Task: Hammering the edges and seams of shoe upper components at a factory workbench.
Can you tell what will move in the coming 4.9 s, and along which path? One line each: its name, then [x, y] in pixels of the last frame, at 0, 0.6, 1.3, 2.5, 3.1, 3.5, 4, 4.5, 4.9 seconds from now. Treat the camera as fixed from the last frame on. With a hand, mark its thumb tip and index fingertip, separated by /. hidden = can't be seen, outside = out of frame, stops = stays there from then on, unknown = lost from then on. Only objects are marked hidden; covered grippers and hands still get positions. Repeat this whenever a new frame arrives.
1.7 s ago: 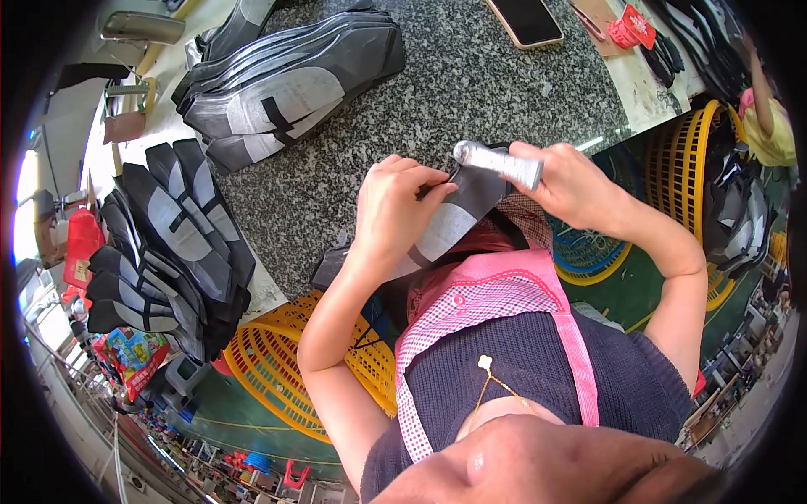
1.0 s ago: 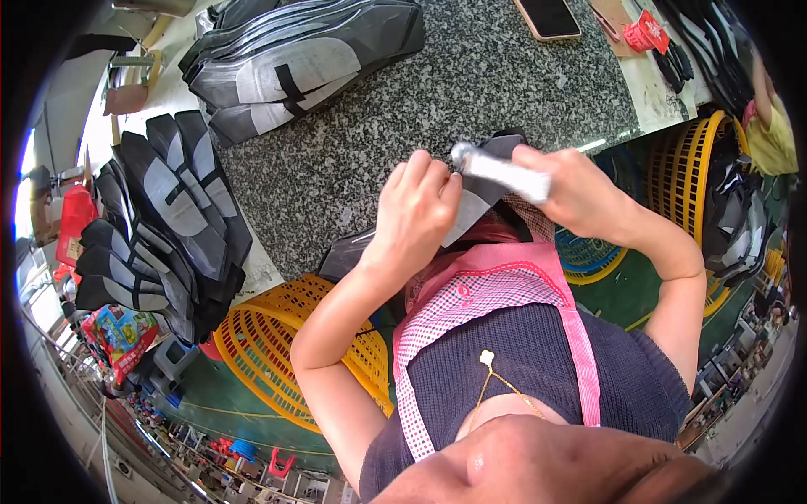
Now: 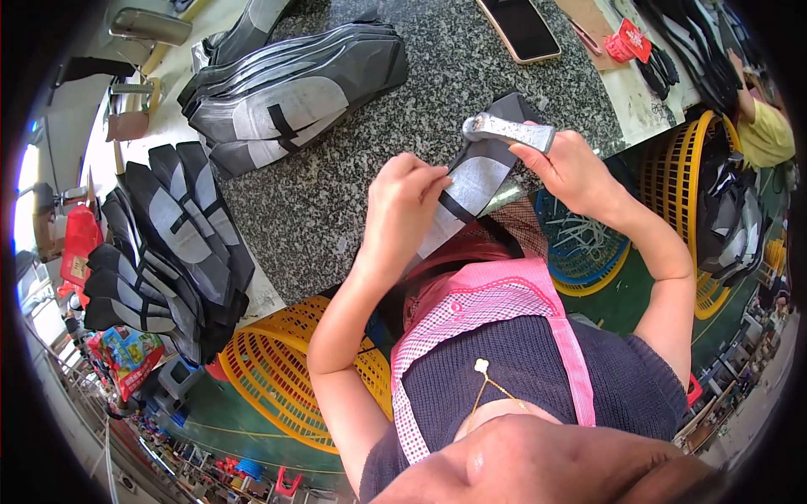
metal hammer with wooden handle: [511, 132] [497, 163] [476, 192] [493, 159] [473, 189] [462, 196] [461, 216] [457, 216] [447, 217]
black and grey shoe upper: [454, 204] [454, 206] [457, 208] [474, 185] [479, 164] [478, 164] [482, 165] stops
left hand: [446, 184]/[443, 174] [433, 197]/[432, 184] [420, 214]/[418, 205] [425, 221]/[428, 210] [414, 220]/[415, 205] [409, 232]/[410, 216] [408, 236]/[399, 231] [407, 246]/[405, 232] [449, 258]/[441, 233]
right hand: [519, 148]/[524, 147] [501, 175]/[509, 168] [487, 200]/[497, 187] [497, 190]/[497, 176] [487, 204]/[495, 191] [477, 212]/[485, 199] [477, 225]/[479, 210] [471, 225]/[469, 211] [464, 226]/[468, 210]

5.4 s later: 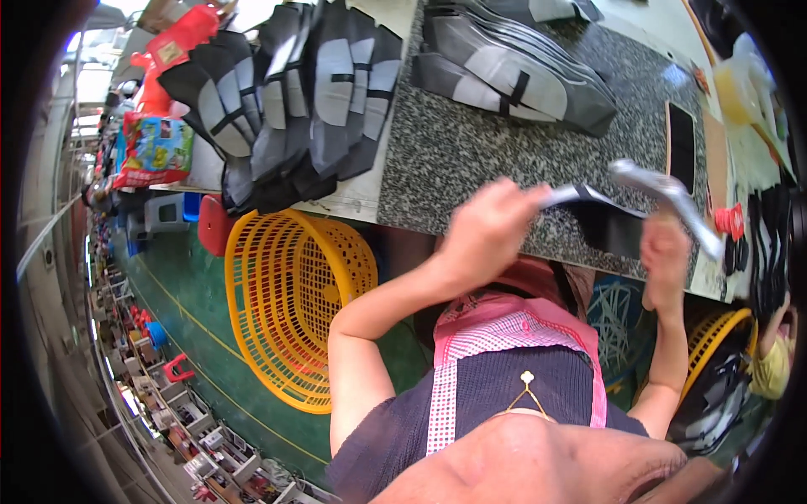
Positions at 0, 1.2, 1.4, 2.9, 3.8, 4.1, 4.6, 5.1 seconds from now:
metal hammer with wooden handle: [666, 198] [588, 61] [594, 62] [620, 241] [618, 238] [608, 241] [652, 230] [634, 242]
black and grey shoe upper: [580, 202] [309, 67] stops
black and grey shoe upper: [521, 79] [535, 69] [220, 50] [536, 258] [537, 263] [531, 268] [555, 252] [558, 252]
left hand: [518, 213]/[543, 188] [524, 91]/[524, 70] [234, 53]/[201, 47] [579, 224]/[583, 214] [567, 242]/[569, 235] [552, 248]/[555, 239] [576, 229]/[584, 225] [560, 238]/[578, 225]
right hand: [664, 225]/[644, 228] [592, 74]/[593, 97] [597, 73]/[597, 96] [622, 255]/[630, 256] [620, 253]/[624, 255] [610, 257]/[617, 253] [639, 244]/[642, 242] [626, 251]/[633, 251]

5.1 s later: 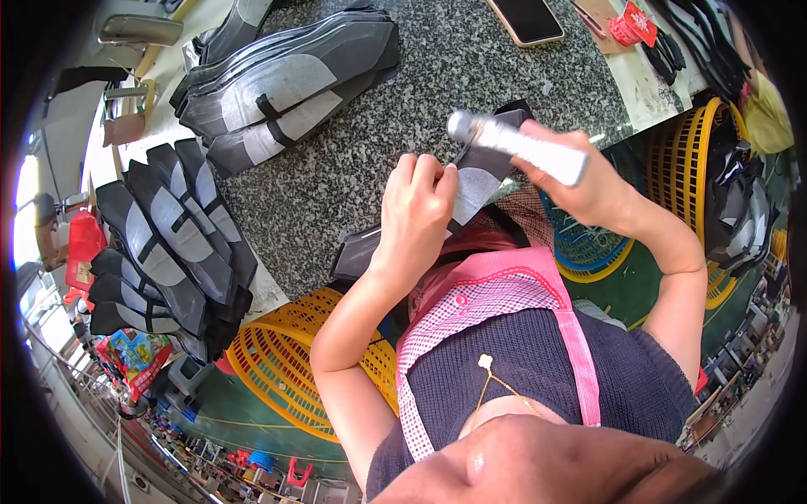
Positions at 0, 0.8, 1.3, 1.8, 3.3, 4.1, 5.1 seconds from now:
metal hammer with wooden handle: [520, 145] [485, 181] [487, 168] [471, 215] [467, 201] [454, 187] [438, 216]
black and grey shoe upper: [451, 210] [442, 221] [438, 230] [440, 233] [466, 167] [453, 174] [450, 179]
left hand: [443, 195]/[451, 171] [427, 217]/[431, 199] [418, 227]/[419, 219] [419, 232]/[414, 226] [416, 217]/[415, 203] [404, 236]/[401, 222] [404, 242]/[399, 235]
right hand: [515, 163]/[527, 153] [505, 194]/[513, 177] [484, 192]/[500, 180] [483, 213]/[487, 201] [484, 205]/[494, 193] [471, 202]/[475, 190] [459, 224]/[458, 212]

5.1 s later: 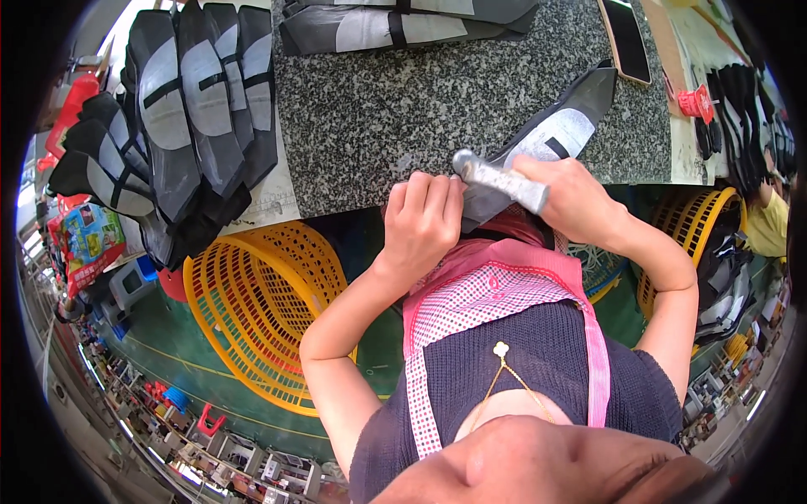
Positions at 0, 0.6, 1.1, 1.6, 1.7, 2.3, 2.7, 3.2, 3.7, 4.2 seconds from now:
metal hammer with wooden handle: [502, 180] [496, 166] [640, 47] outside outside outside [596, 67] [588, 147] [601, 127] [569, 147]
black and grey shoe upper: [547, 146] [540, 144] [152, 108] [158, 95] stops
black and grey shoe upper: outside outside outside outside outside [113, 79] [477, 174] [472, 183] stops
left hand: [455, 194]/[454, 185] [495, 205]/[504, 182] [166, 167]/[146, 152] outside outside unknown
right hand: [521, 196]/[523, 184] [515, 180]/[515, 167] [645, 73]/[623, 85] outside outside outside [598, 91]/[574, 84] [593, 161]/[588, 160] [593, 150]/[600, 157] [579, 159]/[583, 157]

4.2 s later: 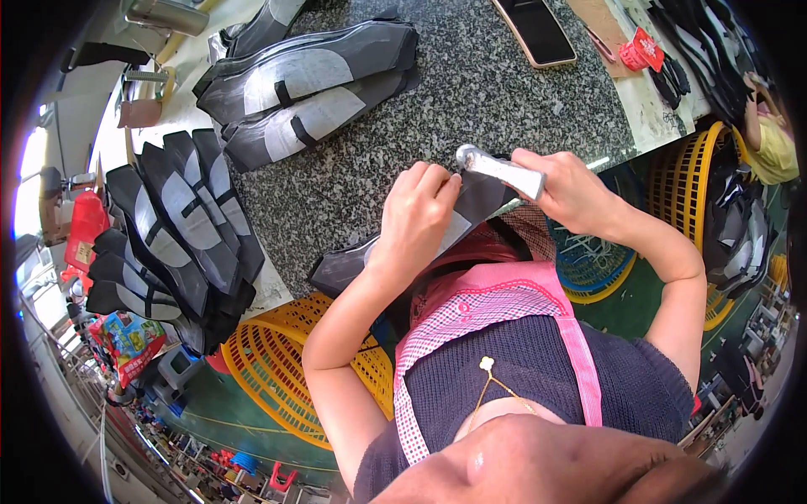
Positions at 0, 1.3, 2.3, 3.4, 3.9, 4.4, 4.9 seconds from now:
metal hammer with wooden handle: [502, 170] [493, 181] [506, 152] [478, 172] [476, 208] [497, 155] [495, 165]
black and grey shoe upper: [426, 237] [430, 253] [462, 209] [464, 227] [470, 227] [488, 165] [488, 167]
left hand: [450, 197]/[458, 183] [431, 231]/[437, 219] [450, 201]/[454, 178] [434, 233]/[431, 225] [434, 242]/[429, 238] [451, 194]/[445, 189] [442, 213]/[439, 205]
right hand: [513, 180]/[522, 173] [499, 206]/[507, 191] [516, 169]/[531, 166] [494, 192]/[502, 182] [477, 224]/[487, 211] [505, 174]/[519, 170] [502, 188]/[512, 177]

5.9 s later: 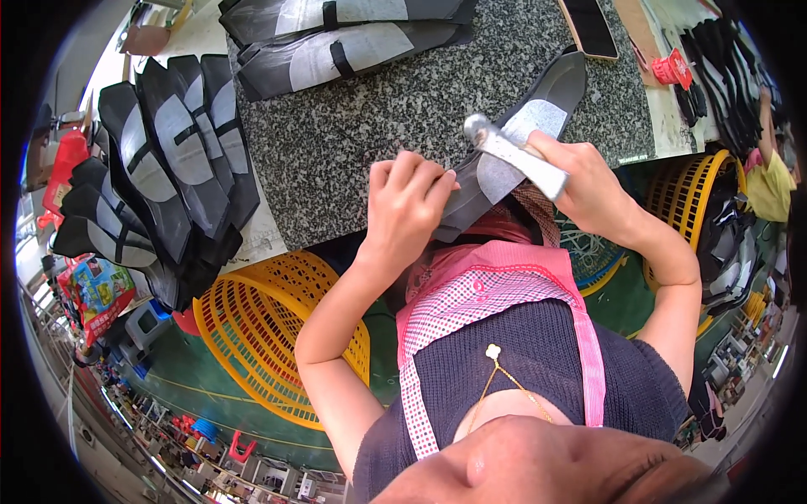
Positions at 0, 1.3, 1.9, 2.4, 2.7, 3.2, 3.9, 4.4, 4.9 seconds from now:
metal hammer with wooden handle: [517, 155] [477, 184] [469, 193] [610, 40] [537, 5] outside outside [563, 135] [575, 122]
black and grey shoe upper: [517, 149] [511, 151] [512, 146] [107, 161] [121, 167] stops
black and grey shoe upper: [338, 9] [338, 9] [338, 9] [338, 9] [338, 9] [334, 9] [217, 123] [452, 195] [459, 199]
left hand: [450, 188]/[450, 177] [432, 210]/[433, 196] [480, 217]/[485, 194] [143, 230]/[120, 199] [164, 199]/[147, 166] [401, 4]/outside [200, 127]/[174, 110] [493, 145]/[495, 124] [494, 141]/[501, 130]
right hand: [523, 176]/[532, 167] [496, 200]/[497, 183] [485, 195]/[492, 182] [620, 62]/[599, 85] [541, 20]/[532, 36] outside outside [567, 152]/[555, 144] [577, 139]/[567, 137]

